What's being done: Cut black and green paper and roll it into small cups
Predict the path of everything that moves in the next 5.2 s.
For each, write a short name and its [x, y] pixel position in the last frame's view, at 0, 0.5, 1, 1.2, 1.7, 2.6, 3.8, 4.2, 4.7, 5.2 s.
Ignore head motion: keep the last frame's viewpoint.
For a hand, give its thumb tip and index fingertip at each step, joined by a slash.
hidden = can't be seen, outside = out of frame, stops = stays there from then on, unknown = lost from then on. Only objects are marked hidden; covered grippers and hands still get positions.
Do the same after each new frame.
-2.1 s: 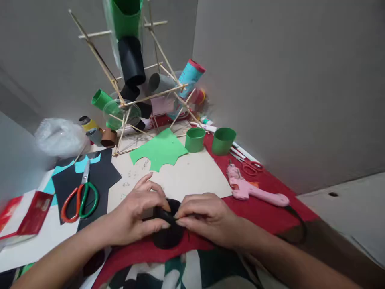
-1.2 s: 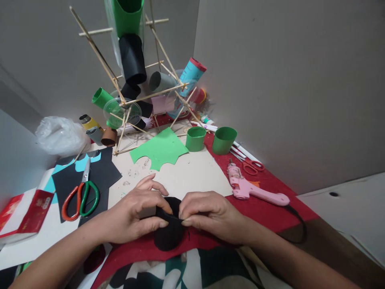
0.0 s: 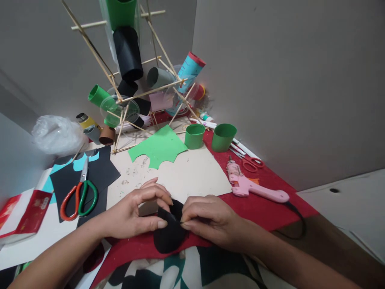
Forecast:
left hand: [168, 228]/[171, 212] [169, 226]/[175, 224] [171, 236]/[173, 229] [170, 237]/[176, 214] [166, 222]/[168, 218] [172, 227]/[172, 235] [169, 235]/[186, 207] [172, 235]/[174, 232] [172, 234]/[177, 226] [171, 235]/[178, 238]
right hand: [182, 224]/[184, 232] [186, 227]/[187, 235] [186, 231]/[186, 238] [187, 228]/[185, 234] [187, 227]/[185, 233] [182, 234]/[178, 235] [176, 225]/[186, 236] [182, 226]/[182, 237] [184, 230]/[179, 231] [187, 234]/[184, 244]

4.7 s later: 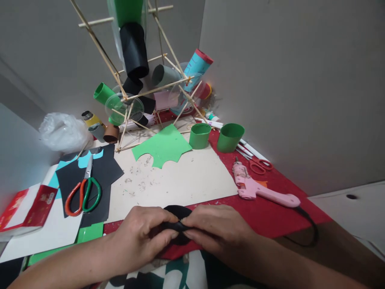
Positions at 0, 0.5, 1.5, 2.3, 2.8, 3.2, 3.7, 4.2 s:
black paper cup: [177, 225] [178, 224] [177, 228] [175, 233] [172, 233] [174, 238] [173, 239] [179, 248]
left hand: [175, 234]/[180, 227] [174, 235]/[181, 238] [172, 232]/[177, 225] [174, 235]/[176, 245] [173, 227]/[172, 226] [175, 234]/[172, 227] [174, 242]/[173, 234] [187, 216]/[173, 218]
right hand: [188, 230]/[182, 231] [191, 234]/[187, 245] [191, 227]/[190, 235] [185, 238]/[183, 240] [185, 232]/[180, 224] [183, 234]/[178, 229] [182, 236]/[181, 242] [179, 229]/[178, 225]

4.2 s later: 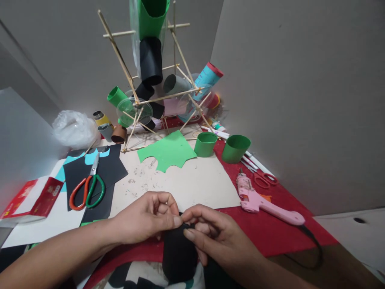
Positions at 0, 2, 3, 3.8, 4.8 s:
black paper cup: [180, 250] [160, 243] [169, 257] stops
left hand: [191, 220]/[176, 221] [175, 221]/[168, 210] [178, 237]/[170, 227] [181, 230]/[171, 230] [174, 248]/[169, 255]
right hand: [181, 232]/[179, 228] [171, 226]/[175, 215] [177, 253]/[170, 249] [177, 250]/[176, 250] [178, 251]/[177, 257]

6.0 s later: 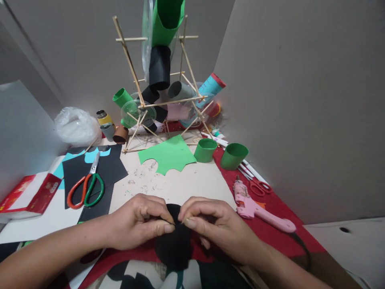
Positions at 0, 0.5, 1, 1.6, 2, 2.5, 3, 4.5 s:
black paper cup: [174, 238] [174, 233] [175, 221] [177, 199] [173, 195] [171, 209] [169, 211] [174, 166]
left hand: [175, 227]/[176, 234] [176, 218]/[174, 218] [174, 210]/[172, 204] [171, 211]/[177, 214] [173, 215]/[181, 211] [169, 201]/[175, 199] [168, 200]/[174, 199] [159, 167]/[157, 182]
right hand: [182, 222]/[182, 228] [186, 216]/[183, 217] [187, 200]/[186, 205] [194, 191]/[190, 197] [185, 190]/[185, 197] [178, 199]/[179, 207] [178, 199]/[180, 210] [182, 174]/[181, 183]

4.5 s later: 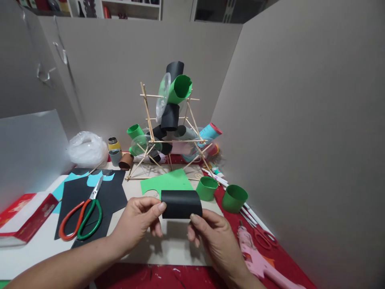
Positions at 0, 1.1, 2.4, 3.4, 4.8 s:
black paper cup: [181, 204] [179, 204] [185, 256] [185, 258] [185, 253]
left hand: [169, 203]/[164, 219] [167, 201]/[163, 200] [178, 230]/[171, 233] [180, 229]/[173, 235] [176, 226]/[170, 234]
right hand: [190, 214]/[187, 223] [187, 210]/[191, 228] [186, 222]/[186, 234] [186, 227]/[186, 235] [192, 213]/[182, 218]

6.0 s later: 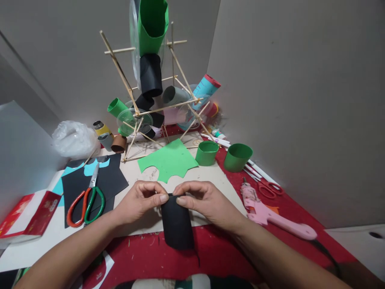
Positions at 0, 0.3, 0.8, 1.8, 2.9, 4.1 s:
black paper cup: [177, 222] [178, 222] [175, 222] [178, 224] [176, 217] [171, 195]
left hand: [171, 197]/[167, 206] [173, 203]/[171, 209] [174, 203]/[171, 207] [170, 199]/[168, 211] [166, 193]/[166, 198] [156, 176]/[156, 177]
right hand: [176, 198]/[175, 200] [174, 201]/[179, 209] [174, 199]/[178, 208] [177, 194]/[180, 204] [180, 186]/[178, 198] [188, 174]/[181, 172]

